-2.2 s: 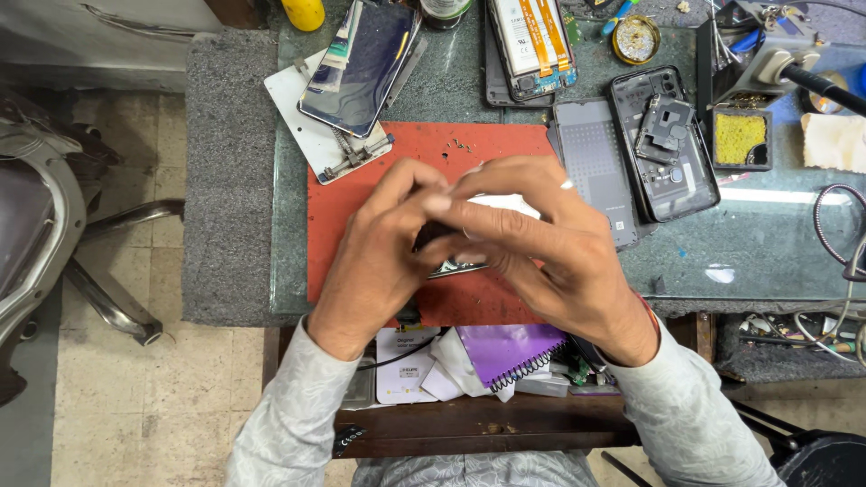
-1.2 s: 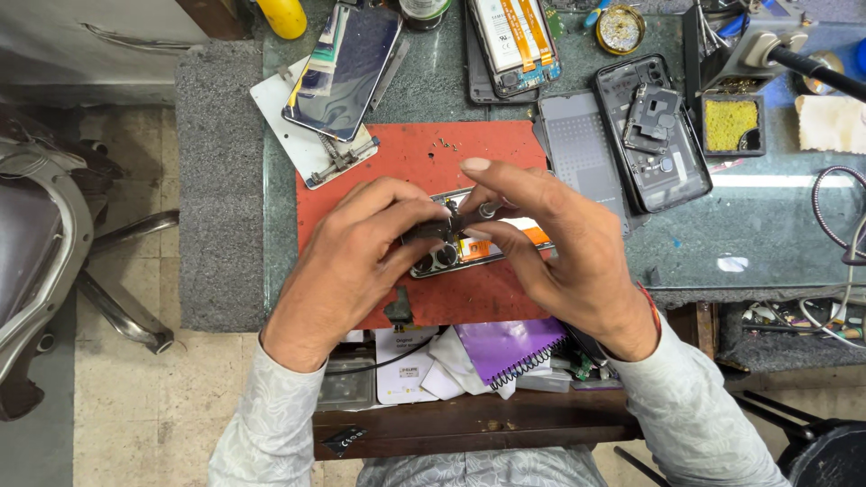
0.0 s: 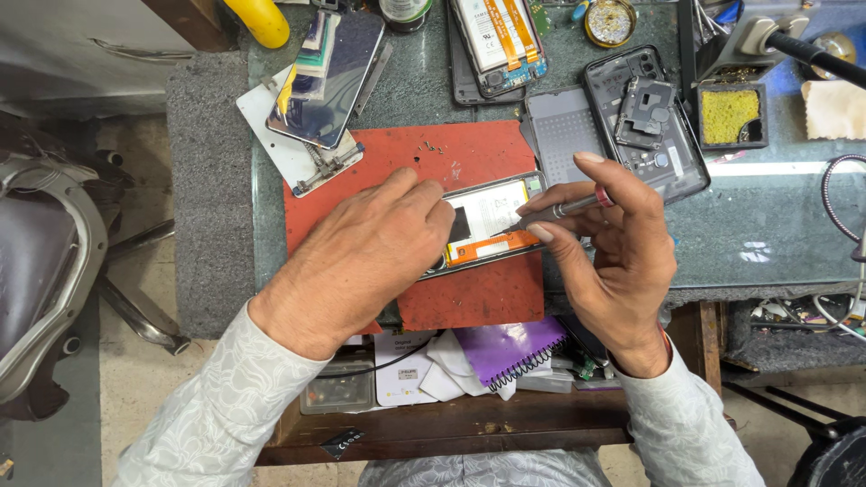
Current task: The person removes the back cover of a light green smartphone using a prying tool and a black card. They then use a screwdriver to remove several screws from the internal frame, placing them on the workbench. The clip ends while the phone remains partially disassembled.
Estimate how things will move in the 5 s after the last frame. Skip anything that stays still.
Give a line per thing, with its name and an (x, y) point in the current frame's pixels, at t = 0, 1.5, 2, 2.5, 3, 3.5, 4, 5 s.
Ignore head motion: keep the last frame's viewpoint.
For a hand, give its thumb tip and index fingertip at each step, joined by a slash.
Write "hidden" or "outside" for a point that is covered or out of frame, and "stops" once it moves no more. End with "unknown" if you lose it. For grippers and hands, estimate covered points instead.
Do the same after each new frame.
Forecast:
grey precision screwdriver with pink cap: (552, 214) (546, 208) (466, 195) (435, 191) (413, 189) (418, 180) (406, 195) (436, 186)
left hand: (404, 246)/(420, 227) (408, 153)/(396, 142) (410, 222)/(420, 192) (406, 226)/(417, 197) (415, 221)/(419, 191) (432, 215)/(419, 174) (419, 211)/(420, 174) (421, 238)/(407, 190)
right hand: (541, 223)/(587, 157) (534, 220)/(585, 152) (477, 201)/(485, 132) (440, 199)/(425, 139) (422, 212)/(379, 145) (445, 190)/(380, 133) (441, 194)/(366, 142) (445, 198)/(431, 120)

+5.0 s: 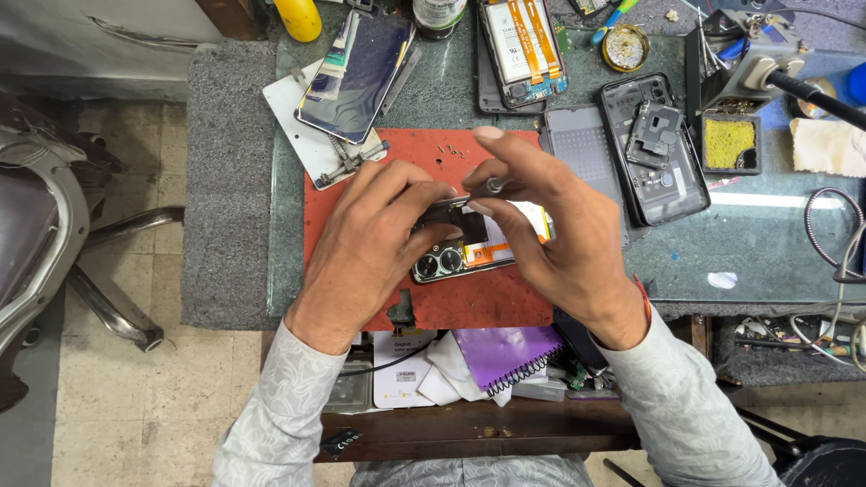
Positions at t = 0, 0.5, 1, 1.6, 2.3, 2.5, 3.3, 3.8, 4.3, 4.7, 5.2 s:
grey precision screwdriver with pink cap: (482, 191) (543, 204) (543, 208) (542, 211) (508, 248) (506, 251) hidden hidden hidden hidden (474, 261)
left hand: (454, 238)/(446, 193) (443, 220)/(435, 203) (438, 161)/(428, 155) (438, 139)/(438, 134) (455, 300)/(444, 222) (453, 296)/(441, 219) (454, 287)/(449, 226) (453, 275)/(456, 240) (452, 278)/(453, 243) (449, 276)/(453, 243) (472, 305)/(446, 237)
right hand: (484, 203)/(490, 132) (531, 214)/(579, 150) (529, 219)/(581, 157) (527, 221)/(581, 160) (490, 257)/(520, 196) (490, 260)/(518, 204) (486, 282)/(459, 246) (477, 292)/(457, 256) (456, 300)/(437, 268) (450, 310)/(435, 259) (471, 281)/(464, 222)

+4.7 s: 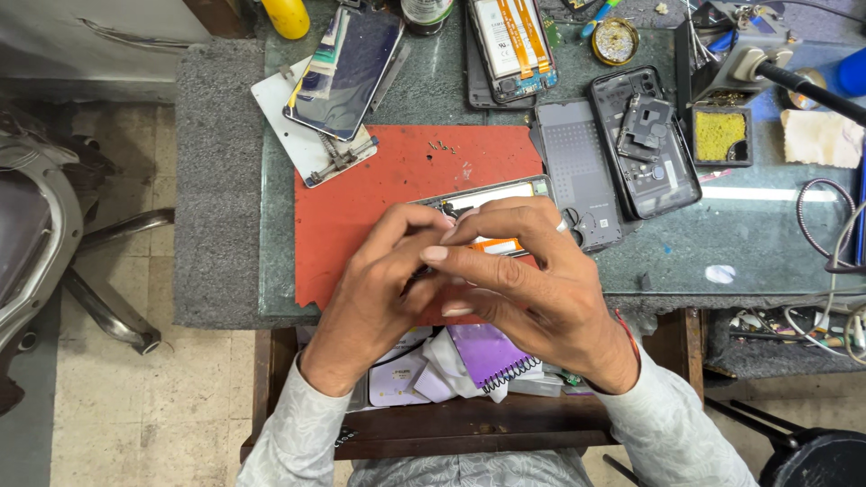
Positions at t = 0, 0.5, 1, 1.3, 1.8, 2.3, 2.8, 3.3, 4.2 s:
grey precision screwdriver with pink cap: hidden (472, 255) (498, 249) (533, 235) (535, 222) (526, 222) (522, 225) (518, 226) (490, 250)
left hand: (448, 271)/(451, 239) (471, 299)/(444, 233) (450, 280)/(453, 252) (438, 283)/(439, 274) (437, 267)/(428, 264) (424, 269)/(420, 258) (412, 266)/(411, 257) (417, 271)/(411, 259) (398, 276)/(398, 246)
right hand: (448, 303)/(434, 253) (469, 275)/(461, 218) (507, 256)/(509, 206) (534, 240)/(561, 188) (531, 232)/(567, 171) (520, 234)/(561, 167) (519, 235)/(560, 167) (517, 235)/(559, 168) (493, 258)/(524, 225)

